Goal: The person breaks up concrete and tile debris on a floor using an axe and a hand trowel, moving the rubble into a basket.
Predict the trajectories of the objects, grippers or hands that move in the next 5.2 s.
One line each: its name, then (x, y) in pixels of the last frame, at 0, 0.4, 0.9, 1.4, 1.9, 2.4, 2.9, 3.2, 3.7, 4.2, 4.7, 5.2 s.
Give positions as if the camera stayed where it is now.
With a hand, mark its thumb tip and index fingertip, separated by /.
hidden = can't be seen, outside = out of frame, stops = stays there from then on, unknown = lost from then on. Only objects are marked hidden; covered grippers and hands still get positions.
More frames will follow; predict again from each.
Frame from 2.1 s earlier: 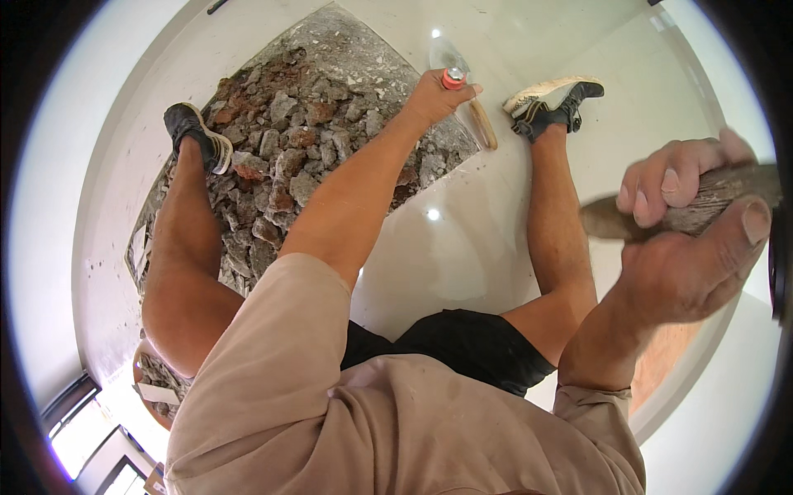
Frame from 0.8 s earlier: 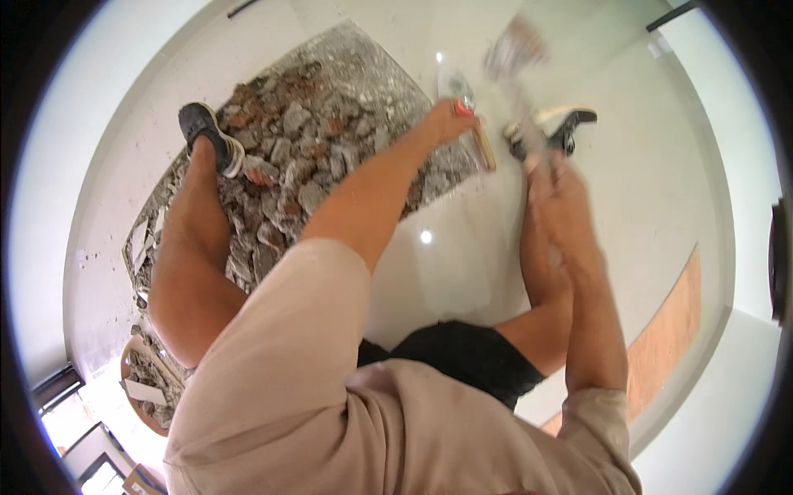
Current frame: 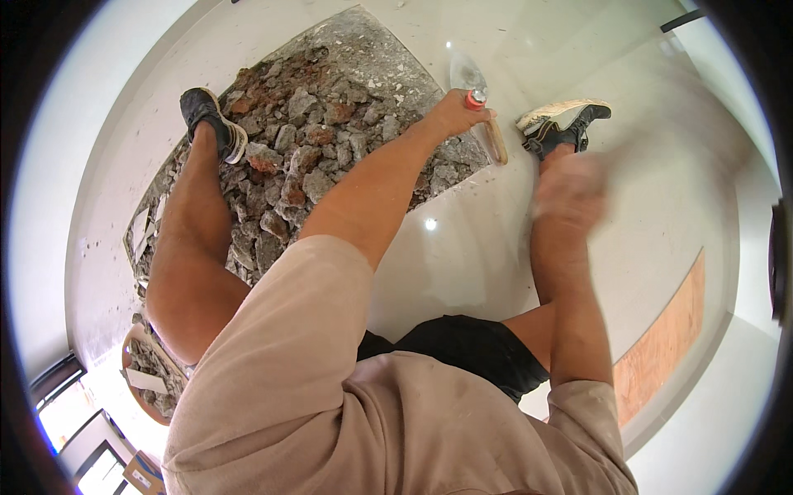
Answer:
wooden-handled axe: (632, 148) (571, 139) (566, 169) (563, 82) (483, 73) (494, 78) (495, 73) (684, 54) (565, 102) (572, 175) (569, 195) (532, 172)
red-handled chisel: (473, 101) (489, 96) (482, 86) (434, 67) (443, 61) (445, 61) (444, 60) (445, 62) (458, 54) (416, 52) (473, 110) (489, 125)
left hand: (496, 115)/(482, 116) (500, 110)/(489, 109) (484, 103)/(477, 105) (464, 68)/(452, 76) (470, 73)/(458, 72) (472, 70)/(458, 71) (472, 70)/(456, 71) (468, 73)/(452, 75) (468, 69)/(459, 70) (438, 59)/(430, 64) (499, 120)/(489, 121) (511, 144)/(500, 139)
right hand: (566, 167)/(569, 166) (542, 194)/(543, 209) (541, 219)/(541, 222) (562, 150)/(552, 168) (496, 102)/(509, 113) (504, 108)/(521, 117) (504, 105)/(519, 118) (594, 47)/(583, 56) (546, 159)/(542, 156) (547, 217)/(539, 227) (544, 241)/(536, 246) (545, 219)/(567, 217)

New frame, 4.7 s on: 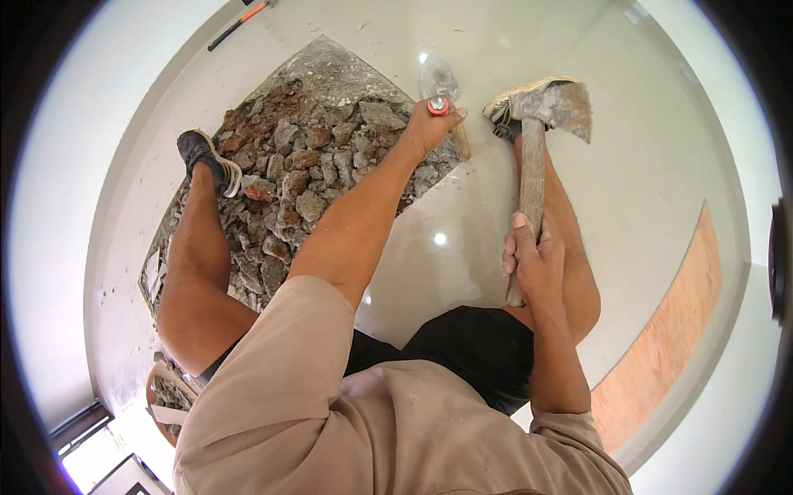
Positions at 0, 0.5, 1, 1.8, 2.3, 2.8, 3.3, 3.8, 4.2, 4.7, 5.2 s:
wooden-handled axe: (533, 161) (491, 146) (496, 145) (504, 170) (504, 165) (496, 174) (463, 223) (466, 224) (460, 228) stops
red-handled chisel: (437, 109) (456, 120) (458, 115) (385, 92) (447, 112) (404, 101) (289, 151) (214, 251) (230, 254) (288, 238) (274, 255)
left hand: (463, 113)/(454, 116) (481, 133)/(470, 131) (481, 129)/(466, 127) (412, 88)/(406, 99) (472, 121)/(457, 126) (425, 111)/(416, 114) (321, 137)/(310, 158) (240, 232)/(238, 246) (247, 236)/(249, 253) (294, 238)/(295, 242) (297, 247)/(288, 263)
right hand: (519, 211)/(515, 219) (515, 189)/(538, 183) (513, 188)/(529, 188) (505, 214)/(504, 224) (503, 213)/(503, 222) (493, 215)/(497, 225) (453, 242)/(462, 247) (460, 239)/(473, 242) (419, 169)/(437, 148) (374, 108)/(396, 95) (433, 130)/(428, 127)

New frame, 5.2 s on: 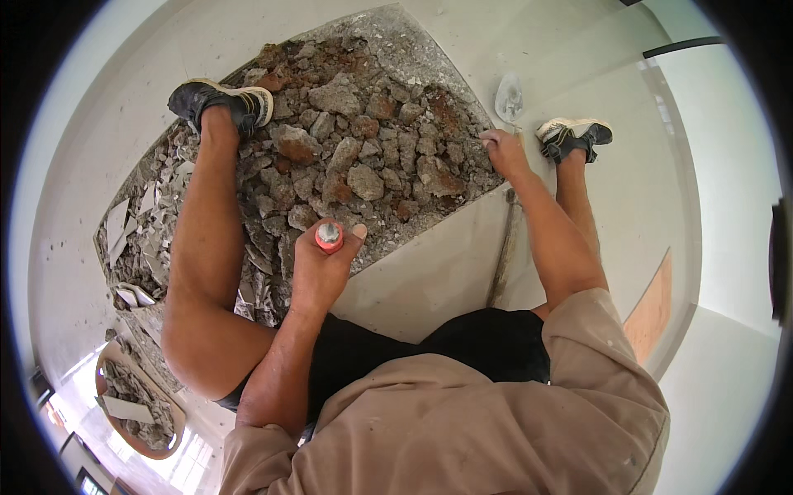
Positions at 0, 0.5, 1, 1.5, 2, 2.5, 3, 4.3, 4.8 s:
red-handled chisel: (328, 236) (336, 237) (342, 241) (345, 240) (346, 240) (332, 242) (319, 242) (344, 218) (338, 220)
gray and reddish concrete chunk: (478, 148) (471, 152) (479, 152) (481, 120) (332, 130) stops
left hand: (363, 232)/(347, 249) (366, 232)/(350, 252) (371, 235)/(354, 254) (373, 237)/(356, 253) (374, 239)/(357, 255) (361, 238)/(346, 255) (350, 235)/(336, 254) (357, 229)/(350, 227) (351, 227)/(346, 221)
right hand: (487, 140)/(482, 136) (473, 154)/(469, 138) (492, 144)/(496, 134) (477, 126)/(498, 116) (468, 194)/(476, 164) (474, 197)/(474, 162) (477, 192)/(475, 162) (460, 180)/(465, 154) (463, 185)/(468, 157)

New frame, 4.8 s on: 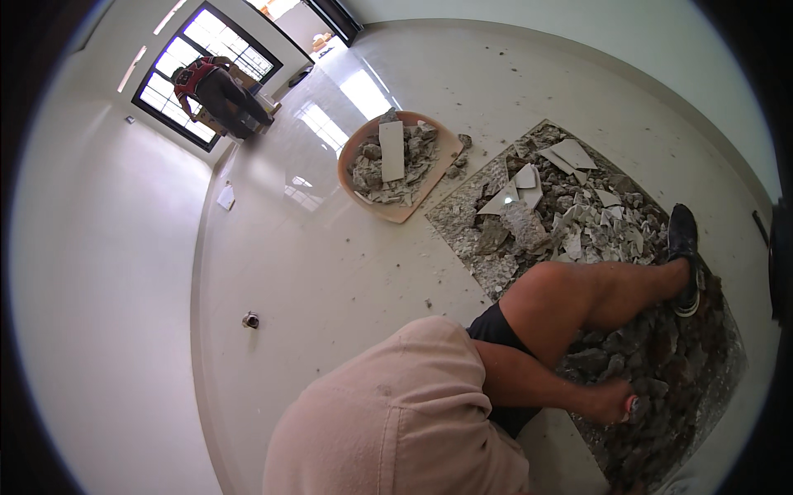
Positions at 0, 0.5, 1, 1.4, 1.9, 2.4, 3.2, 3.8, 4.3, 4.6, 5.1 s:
wooden-handled axe: outside outside outside outside outside outside outside outside (617, 492) hidden outside
red-handled chisel: (629, 407) (629, 405) (620, 396) (613, 401) (617, 398) (630, 382) (637, 450) (625, 459) (625, 459) (624, 459) (640, 434)
small gray concrete chunk: hidden hidden (643, 494) (663, 467) (667, 416) stops
left hand: (626, 417)/(628, 412) (623, 415)/(625, 409) (621, 417)/(611, 409) (613, 421)/(604, 413) (616, 417)/(607, 411) (638, 405)/(626, 403) (632, 473)/(628, 465) (621, 483)/(618, 474) (619, 481)/(619, 475) (617, 480)/(614, 471) (637, 458)/(630, 447)
right hand: (617, 475)/(637, 473) (619, 483)/(637, 477) (634, 492)/(650, 491) (642, 466)/(658, 468) (646, 439)/(658, 444) (651, 451)/(659, 455) outside outside outside outside outside

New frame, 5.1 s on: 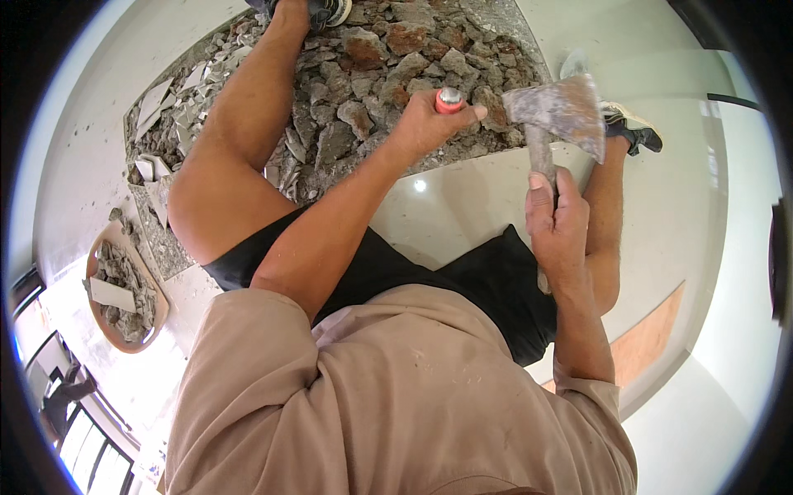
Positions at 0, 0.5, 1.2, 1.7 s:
wooden-handled axe: (541, 151) (506, 157) (482, 179) (480, 177)
red-handled chisel: (449, 101) (438, 127) (436, 133) (434, 137)
left hand: (482, 113)/(463, 118) (465, 138)/(458, 135) (467, 137)/(457, 141) (464, 146)/(460, 141)
right hand: (534, 178)/(541, 183) (503, 190)/(510, 195) (484, 184)/(500, 178) (487, 193)/(502, 189)

